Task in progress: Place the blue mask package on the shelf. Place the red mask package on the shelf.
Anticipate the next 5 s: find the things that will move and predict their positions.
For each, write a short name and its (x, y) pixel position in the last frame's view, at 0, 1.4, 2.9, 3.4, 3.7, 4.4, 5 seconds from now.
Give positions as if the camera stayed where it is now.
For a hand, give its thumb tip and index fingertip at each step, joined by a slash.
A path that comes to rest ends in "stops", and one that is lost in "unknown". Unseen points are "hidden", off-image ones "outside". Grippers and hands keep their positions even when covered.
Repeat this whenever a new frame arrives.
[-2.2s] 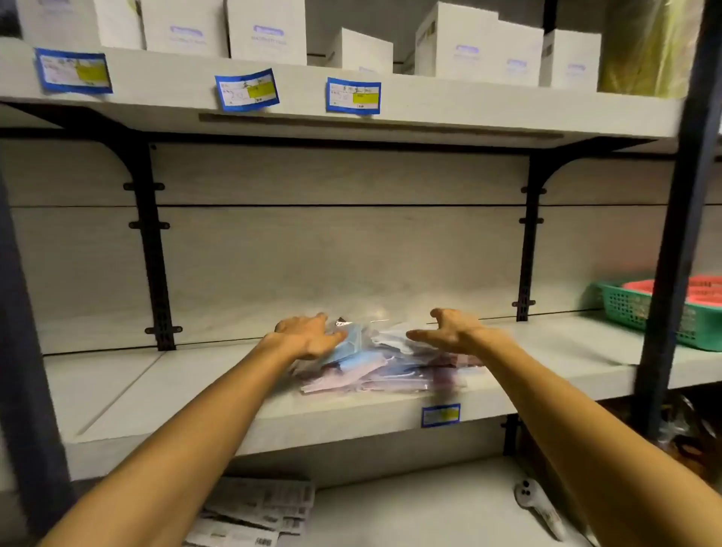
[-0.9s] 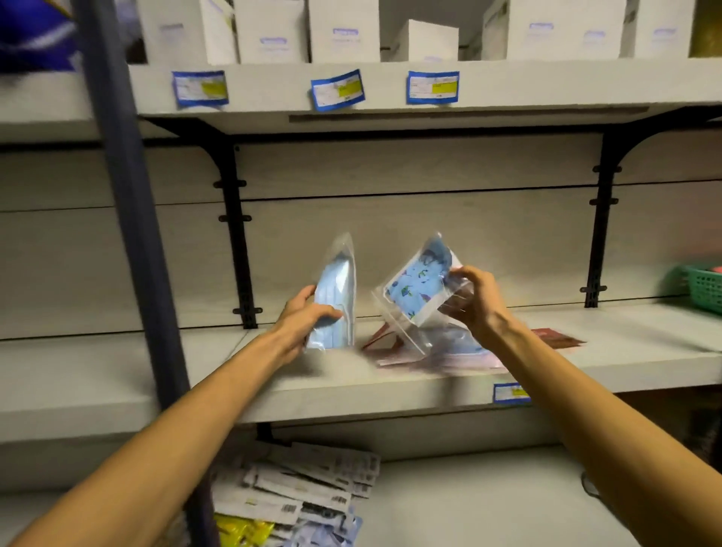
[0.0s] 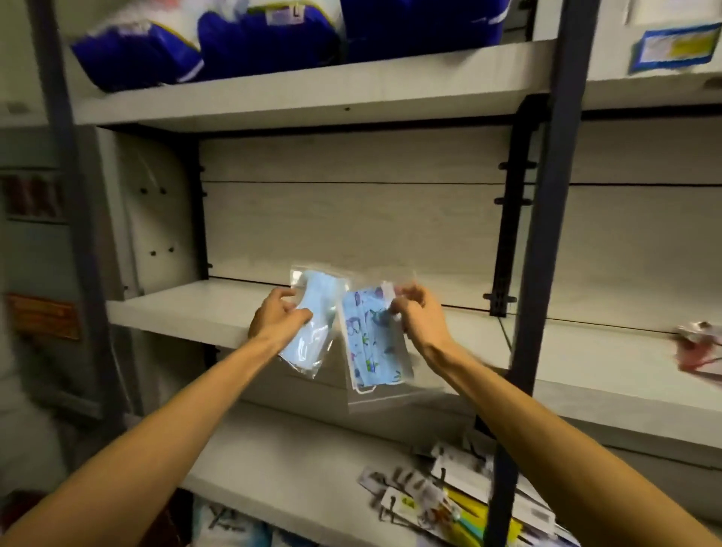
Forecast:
plain blue mask package: (312, 320) (253, 303) hidden hidden hidden hidden (233, 302)
blue cartoon-print mask package: (373, 337) (313, 308) (323, 306) stops
red mask package: outside outside outside outside outside (703, 322) (501, 309)
blue cartoon-print mask package: hidden hidden hidden hidden outside outside (579, 360)
left hand: (309, 313)/(296, 295) (253, 304)/(255, 289) (693, 414)/(671, 398) outside outside (685, 325)/(687, 319) (461, 319)/(466, 305)
right hand: (389, 301)/(389, 300) (306, 303)/(309, 309) outside outside outside outside (586, 324)/(581, 328)

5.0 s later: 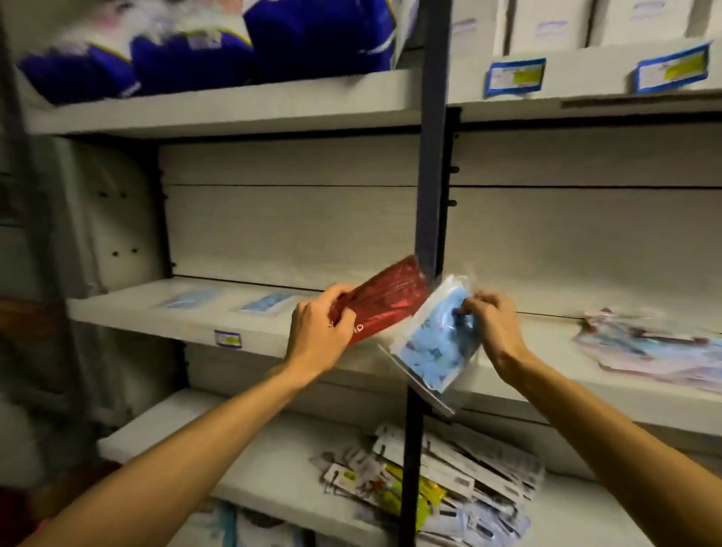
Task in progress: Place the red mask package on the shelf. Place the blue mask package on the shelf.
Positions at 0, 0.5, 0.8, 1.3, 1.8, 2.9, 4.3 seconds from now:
red mask package: (381, 299) (214, 308) (196, 300) (199, 288) (242, 296) (256, 305) (256, 305)
blue cartoon-print mask package: (438, 339) (277, 326) (251, 317) (266, 309) (279, 314) (310, 311) (310, 311)
left hand: (349, 308)/(357, 296) (192, 304)/(193, 303) (186, 300)/(184, 295) (189, 288)/(192, 281) (227, 295)/(235, 282) (353, 342)/(356, 335) (693, 339)/(677, 329)
right hand: (461, 310)/(457, 314) (293, 308)/(299, 298) (267, 301)/(269, 291) (267, 293)/(271, 278) (250, 301)/(270, 301) (388, 347)/(392, 332) outside

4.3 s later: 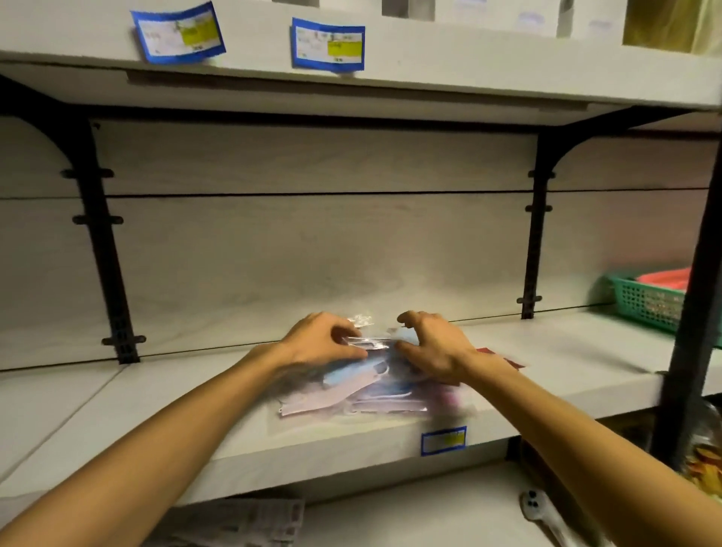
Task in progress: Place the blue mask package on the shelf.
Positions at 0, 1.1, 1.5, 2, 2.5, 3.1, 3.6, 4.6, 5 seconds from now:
light blue patterned mask package: (367, 342) (223, 336) outside outside outside outside outside (3, 418) (3, 418)
red mask package: hidden (341, 321) (87, 443) outside outside outside stops
left hand: (368, 353)/(363, 342) (192, 339)/(192, 328) outside outside outside outside outside outside outside
right hand: (396, 343)/(399, 317) (363, 276)/(362, 293) (144, 353)/(123, 388) outside outside outside outside outside outside/(41, 534)

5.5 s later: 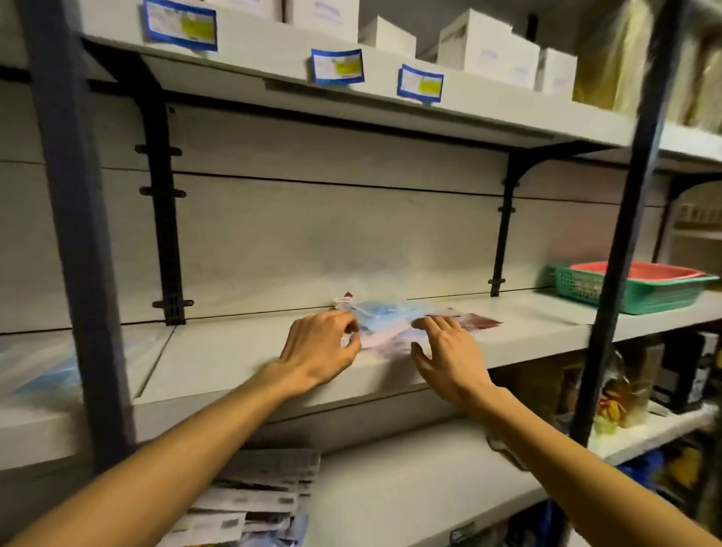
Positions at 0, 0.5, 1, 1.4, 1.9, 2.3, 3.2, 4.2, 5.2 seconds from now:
light blue patterned mask package: (378, 310) (378, 310) (378, 304) (360, 290) (284, 301) (81, 426) outside (72, 368) (72, 368)
plain blue mask package: hidden (410, 305) (422, 294) (407, 270) (330, 277) (172, 351) (8, 312) outside outside
left hand: (356, 334)/(354, 332) (362, 303)/(349, 307) (380, 303)/(362, 307) (358, 291)/(327, 275) (286, 315)/(269, 304) (71, 419)/(51, 397) outside outside outside
right hand: (411, 343)/(413, 325) (407, 291)/(427, 302) (425, 299)/(433, 289) (419, 267)/(419, 253) (348, 290)/(344, 272) (196, 357)/(200, 332) (58, 317)/(52, 298) outside outside

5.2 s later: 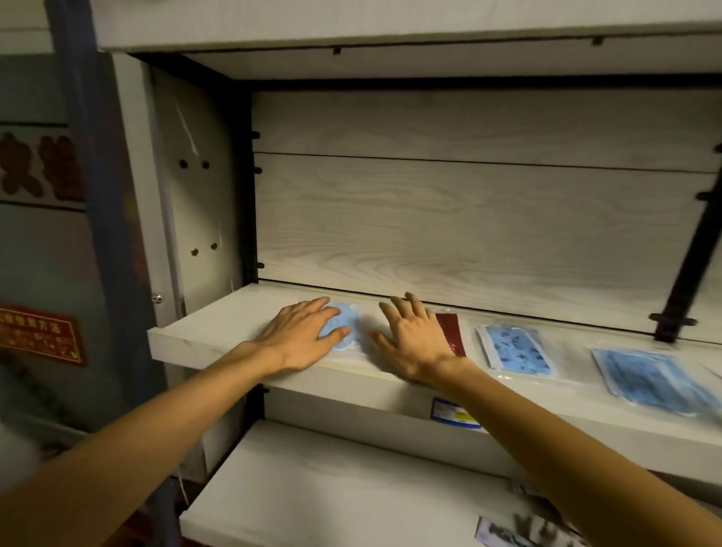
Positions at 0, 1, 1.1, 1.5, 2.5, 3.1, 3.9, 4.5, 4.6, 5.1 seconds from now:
plain blue mask package: (336, 325) hidden hidden hidden hidden hidden (321, 324) stops
blue cartoon-print mask package: hidden hidden hidden hidden outside outside outside outside outside (562, 348)
plain blue mask package: outside outside outside outside outside outside outside outside (692, 471) (561, 348)
left hand: (346, 326)/(340, 304) outside outside outside outside outside outside (664, 492)/(687, 446) (597, 447)/(611, 399) (504, 329)/(507, 305)
right hand: (372, 327)/(384, 302) outside outside outside outside outside outside outside outside (637, 308)/(627, 297)

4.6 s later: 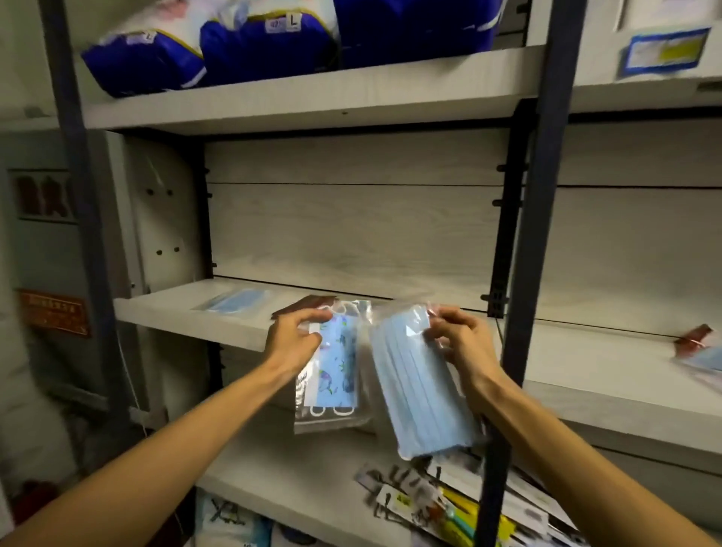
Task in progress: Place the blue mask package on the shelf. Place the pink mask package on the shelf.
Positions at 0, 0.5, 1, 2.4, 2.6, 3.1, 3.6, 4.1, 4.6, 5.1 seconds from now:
blue cartoon-print mask package: (333, 362) (348, 304) (356, 318) stops
plain blue mask package: (420, 381) (407, 319) (356, 296) (248, 300) (238, 298) (238, 298) hidden hidden hidden hidden
pale blue folded mask package: outside outside outside outside outside outside outside outside (673, 340) (600, 300)
left hand: (311, 343)/(330, 319) (339, 298)/(346, 282) (291, 289)/(294, 289) (230, 299)/(233, 288) (275, 317)/(277, 299) (500, 415)/(496, 404) outside/(710, 375) outside (680, 339)/(670, 342) (605, 313)/(606, 306)
right hand: (428, 336)/(423, 319) (421, 280)/(419, 273) (350, 260)/(352, 262) (303, 298)/(315, 282) (320, 309)/(337, 284) (586, 411)/(591, 370) outside outside outside outside

